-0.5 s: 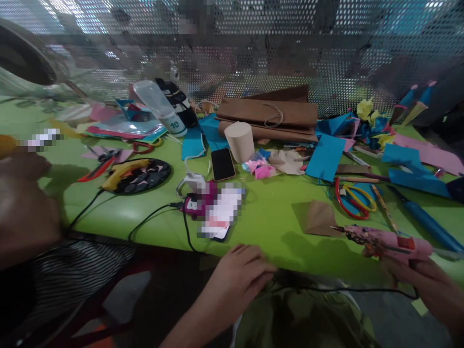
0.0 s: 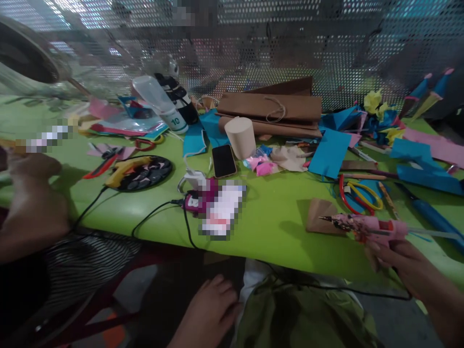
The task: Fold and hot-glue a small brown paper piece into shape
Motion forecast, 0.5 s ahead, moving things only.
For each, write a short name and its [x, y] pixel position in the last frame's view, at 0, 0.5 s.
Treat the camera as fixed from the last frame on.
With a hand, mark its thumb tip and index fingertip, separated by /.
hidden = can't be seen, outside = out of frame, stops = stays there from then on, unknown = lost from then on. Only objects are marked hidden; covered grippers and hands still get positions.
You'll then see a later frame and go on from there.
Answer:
left hand: [234, 302]/[233, 315] [330, 210]/[341, 211]
right hand: [366, 242]/[373, 266] [360, 246]/[362, 259]

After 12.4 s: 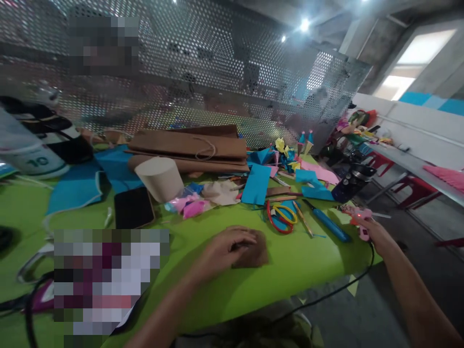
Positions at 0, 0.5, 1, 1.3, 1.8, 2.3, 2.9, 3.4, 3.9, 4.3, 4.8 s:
small brown paper piece: [252, 249] [251, 249] [257, 234] [258, 220] [256, 211] [257, 217] [257, 216] [254, 217] [257, 216] stops
left hand: [246, 246]/[255, 244] [242, 234]/[237, 235] [251, 218]/[246, 222] [250, 207]/[246, 209] [246, 204]/[253, 207] [254, 212]/[258, 218] [254, 208]/[255, 216] [255, 210]/[250, 221] [259, 216]/[254, 221] [260, 221]/[253, 223] [259, 224]/[254, 224]

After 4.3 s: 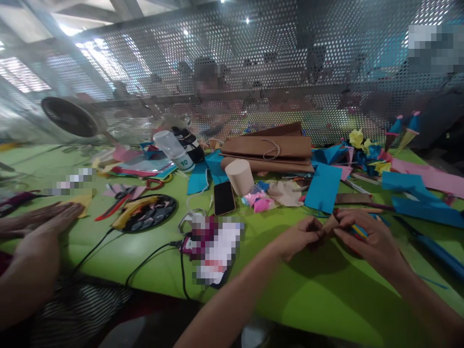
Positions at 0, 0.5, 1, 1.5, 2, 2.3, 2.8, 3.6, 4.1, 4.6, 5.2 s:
small brown paper piece: [328, 228] [329, 228] [331, 228] [334, 225] [333, 223] [333, 221] [336, 220] [339, 220] [340, 220] stops
left hand: [330, 235]/[320, 233] [328, 237]/[320, 235] [329, 237]/[322, 237] [335, 234]/[326, 235] [329, 233]/[324, 232] [323, 229]/[321, 228] [321, 229]/[327, 226] [320, 227]/[329, 222] [322, 231]/[328, 224] [324, 227]/[323, 226] [326, 221]/[319, 223]
right hand: [337, 229]/[342, 232] [337, 229]/[346, 234] [337, 226]/[347, 233] [340, 225]/[350, 232] [340, 222]/[351, 225] [338, 222]/[345, 218] [333, 224]/[329, 224] [333, 224]/[329, 222] [332, 223]/[332, 225] [337, 220]/[339, 222] [336, 223]/[333, 222]

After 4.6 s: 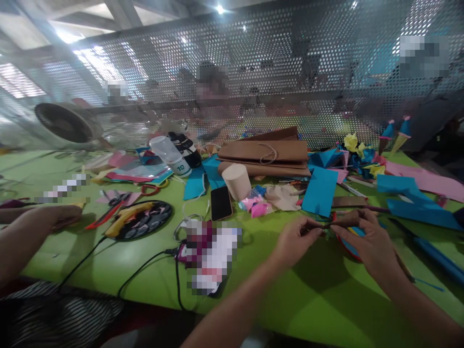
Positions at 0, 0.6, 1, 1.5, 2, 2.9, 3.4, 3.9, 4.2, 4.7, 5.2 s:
small brown paper piece: [342, 221] [339, 222] [336, 224] [331, 222] [334, 216] [326, 216] [327, 220] [330, 219] [330, 221] [333, 227] [334, 223]
left hand: [322, 231]/[320, 230] [323, 225]/[316, 227] [326, 229]/[320, 230] [321, 227]/[319, 229] [313, 217]/[314, 221] [317, 220]/[311, 235] [317, 221]/[316, 233] [316, 221]/[323, 221] [317, 222]/[322, 218] [320, 226]/[326, 223] [320, 229]/[326, 225]
right hand: [334, 224]/[336, 226] [333, 227]/[330, 226] [328, 229]/[326, 228] [336, 222]/[334, 228] [345, 219]/[344, 225] [339, 226]/[337, 217] [333, 227]/[327, 223] [333, 226]/[324, 223] [326, 231]/[316, 226] [324, 232]/[315, 233] [324, 233]/[320, 231]

